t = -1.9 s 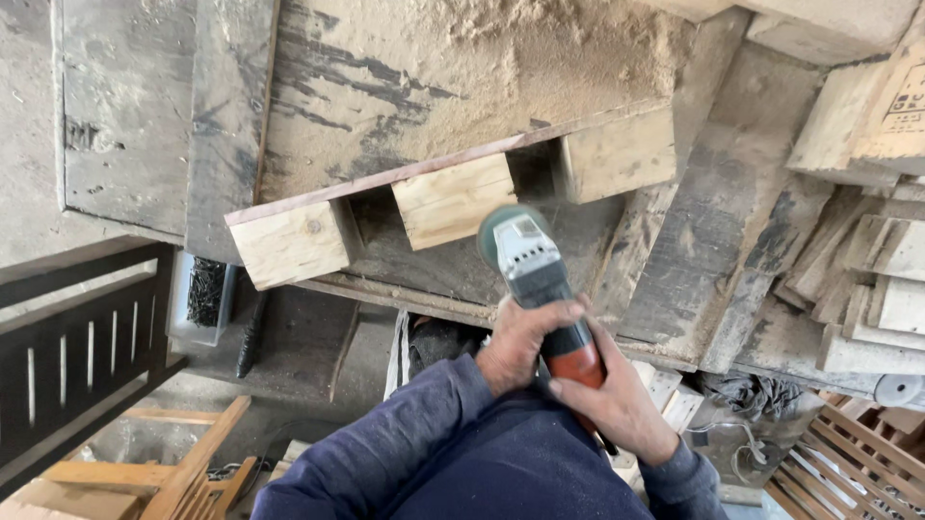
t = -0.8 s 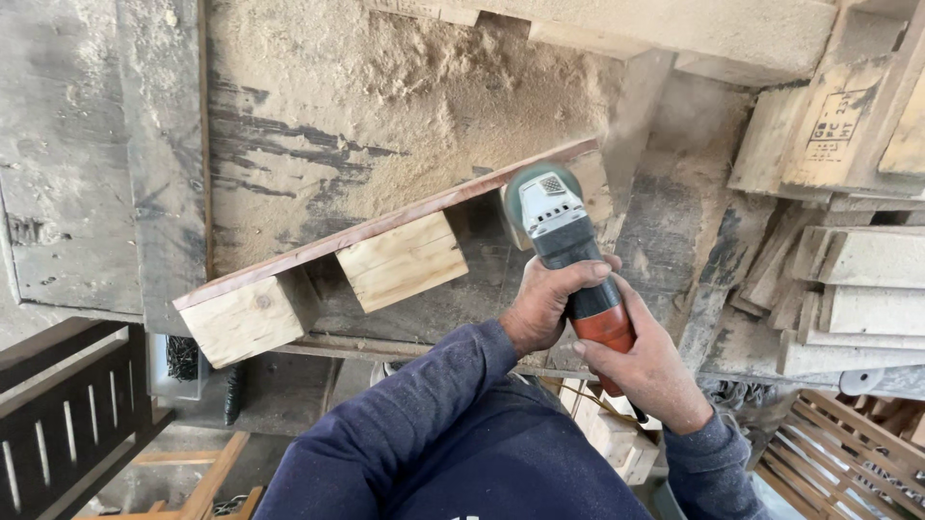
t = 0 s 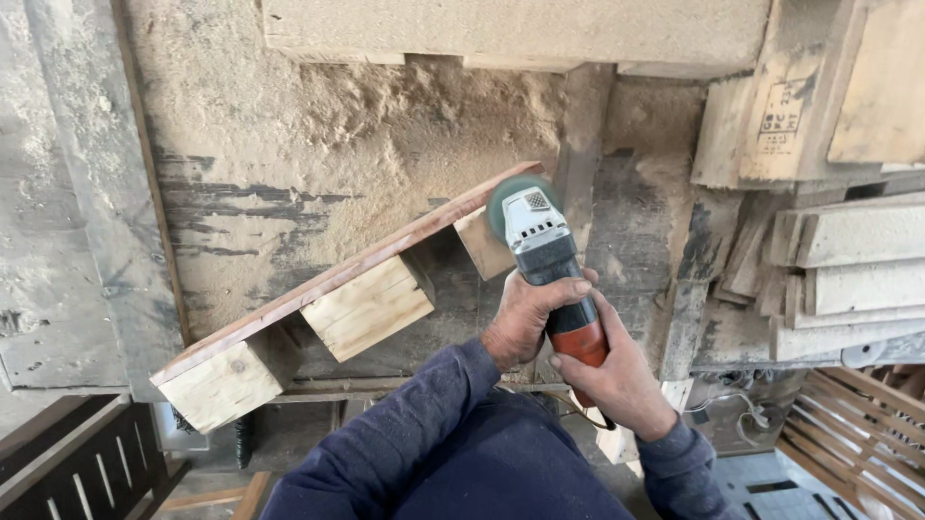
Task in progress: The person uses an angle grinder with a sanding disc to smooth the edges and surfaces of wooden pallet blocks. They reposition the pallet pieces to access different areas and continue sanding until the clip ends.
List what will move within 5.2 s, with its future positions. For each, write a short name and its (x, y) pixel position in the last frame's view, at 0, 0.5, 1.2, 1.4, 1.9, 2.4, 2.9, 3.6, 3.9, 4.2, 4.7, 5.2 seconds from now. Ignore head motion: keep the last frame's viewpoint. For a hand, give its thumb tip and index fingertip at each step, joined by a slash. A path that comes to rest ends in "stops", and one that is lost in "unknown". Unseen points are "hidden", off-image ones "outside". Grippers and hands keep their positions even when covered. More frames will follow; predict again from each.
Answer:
angle grinder with sanding disc: (554, 274) (663, 290) (661, 291) (682, 278) (674, 271) (573, 292) (561, 266) (564, 258) (571, 255) (606, 244) (562, 268) (542, 265)
left hand: (582, 287)/(580, 266) (696, 315)/(690, 293) (579, 282)/(542, 253) (562, 263)/(520, 166) (541, 255)/(521, 159) (599, 294)/(600, 287) (593, 261)/(595, 253) (590, 250)/(595, 246) (598, 250)/(601, 246) (633, 242)/(634, 240) (594, 266)/(592, 265) (576, 264)/(572, 261)
right hand: (556, 359)/(584, 288) (638, 377)/(670, 323) (617, 339)/(638, 307) (632, 327)/(654, 295) (627, 330)/(646, 288) (570, 356)/(593, 304) (568, 329)/(595, 249) (565, 320)/(594, 247) (574, 322)/(602, 249) (602, 313)/(631, 250) (562, 341)/(583, 273) (538, 341)/(554, 275)

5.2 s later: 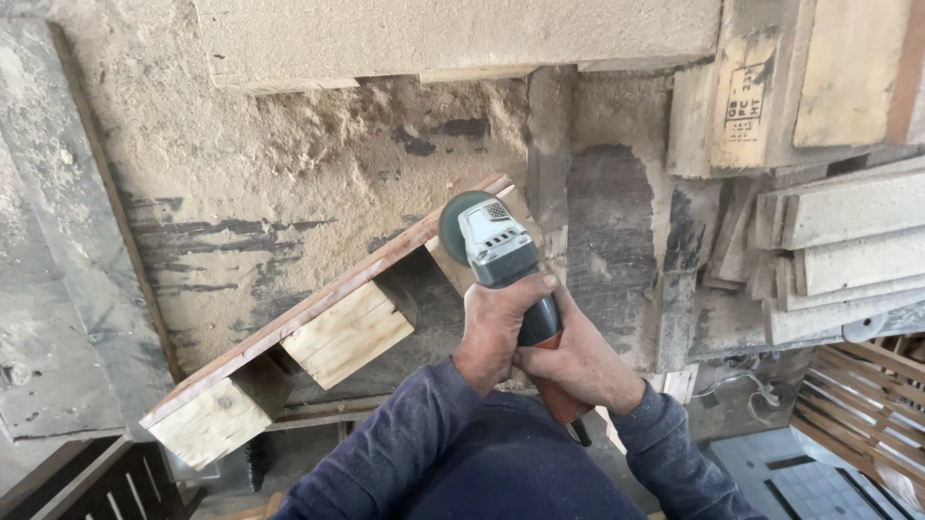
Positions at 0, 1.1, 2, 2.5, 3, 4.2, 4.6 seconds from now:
angle grinder with sanding disc: (515, 279) (432, 318) (436, 323) (549, 280) (501, 331) (499, 340) (519, 372)
left hand: (546, 277)/(544, 272) (455, 315)/(459, 305) (462, 321)/(465, 313) (580, 279)/(576, 276) (531, 331)/(528, 324) (522, 344)/(523, 330) (543, 378)/(545, 366)
right hand: (519, 357)/(531, 285) (458, 394)/(455, 307) (465, 401)/(455, 311) (549, 355)/(560, 292) (514, 404)/(524, 328) (514, 412)/(527, 330) (526, 441)/(543, 364)

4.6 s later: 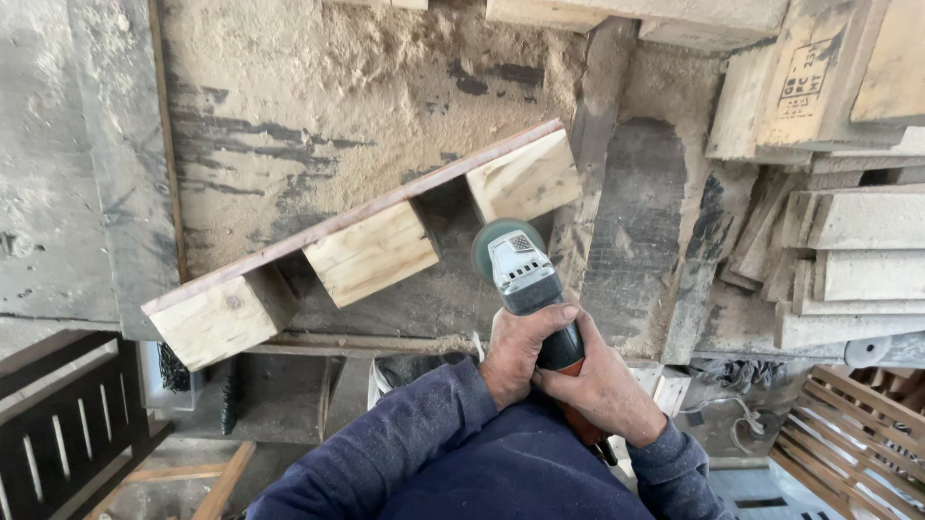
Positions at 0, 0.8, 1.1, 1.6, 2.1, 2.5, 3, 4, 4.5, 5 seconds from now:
angle grinder with sanding disc: (539, 308) (562, 297) (622, 282) (553, 279) (597, 278) (633, 261) (537, 253) (542, 232) (570, 288) (556, 275)
left hand: (567, 310)/(567, 304) (594, 299)/(591, 289) (654, 292)/(647, 278) (586, 285)/(582, 274) (627, 283)/(623, 270) (663, 269)/(664, 257) (564, 249)/(564, 245) (572, 236)/(578, 236) (597, 281)/(598, 275) (581, 271)/(585, 267)
right hand: (538, 375)/(560, 309) (565, 360)/(593, 276) (613, 346)/(648, 278) (565, 350)/(592, 258) (592, 339)/(628, 256) (619, 326)/(656, 254) (549, 328)/(564, 253) (554, 314)/(568, 243) (568, 350)/(592, 269) (560, 343)/(577, 271)

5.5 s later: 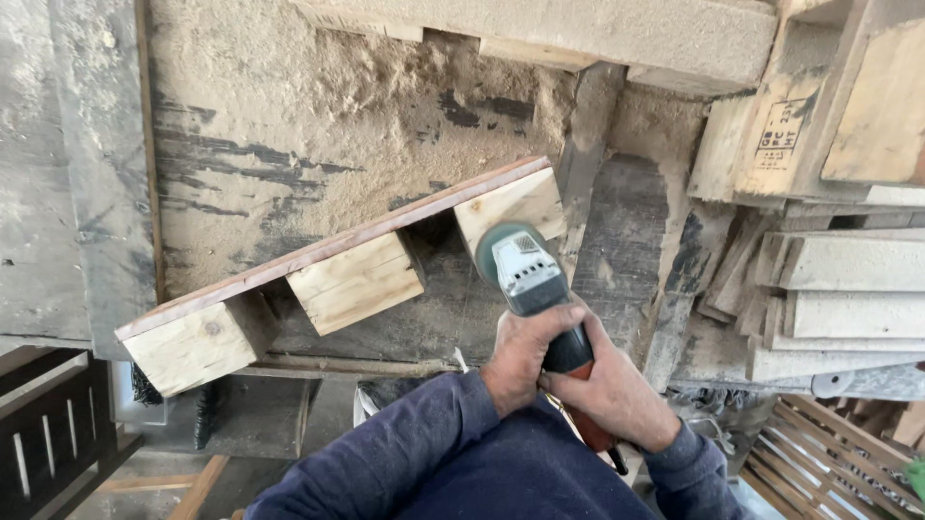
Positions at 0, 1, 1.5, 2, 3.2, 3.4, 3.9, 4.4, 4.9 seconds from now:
angle grinder with sanding disc: (546, 309) (560, 319) (532, 294) (517, 273) (584, 285) (588, 273) (597, 280) (600, 291) (597, 298)
left hand: (572, 310)/(576, 306) (591, 309)/(591, 304) (562, 300)/(562, 287) (544, 289)/(549, 282) (615, 288)/(612, 281) (622, 272)/(622, 271) (639, 275)/(634, 267) (638, 291)/(634, 288) (635, 299)/(628, 293)
right hand: (545, 378)/(567, 303) (553, 374)/(577, 299) (532, 364)/(557, 294) (523, 358)/(541, 291) (577, 351)/(599, 292) (583, 343)/(606, 281) (589, 341)/(609, 277) (591, 353)/(613, 295) (589, 358)/(609, 297)

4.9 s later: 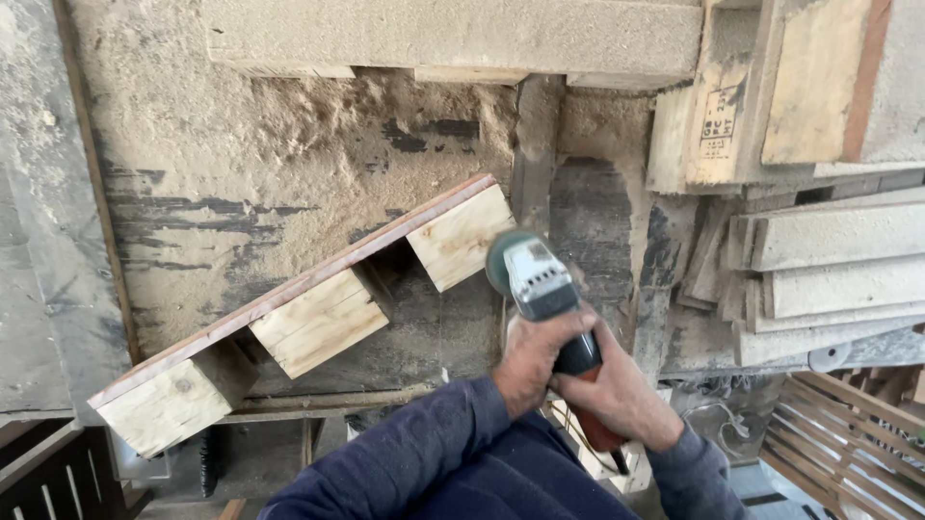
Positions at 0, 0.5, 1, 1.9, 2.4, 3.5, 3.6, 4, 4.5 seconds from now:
angle grinder with sanding disc: (554, 315) (547, 273) (537, 329) (557, 327) (529, 318) (544, 345) (532, 342) (498, 356) (583, 325)
left hand: (584, 314)/(581, 307) (581, 296)/(586, 297) (566, 325)/(567, 319) (587, 343)/(585, 333) (554, 326)/(549, 308) (570, 348)/(564, 335) (560, 349)/(555, 342) (523, 359)/(520, 346) (615, 333)/(613, 325)
right hand: (553, 375)/(571, 310) (547, 363)/(567, 306) (534, 389)/(558, 315) (553, 403)/(574, 345) (548, 399)/(572, 305) (546, 429)/(575, 340) (540, 434)/(566, 341) (522, 436)/(535, 340) (576, 406)/(609, 330)

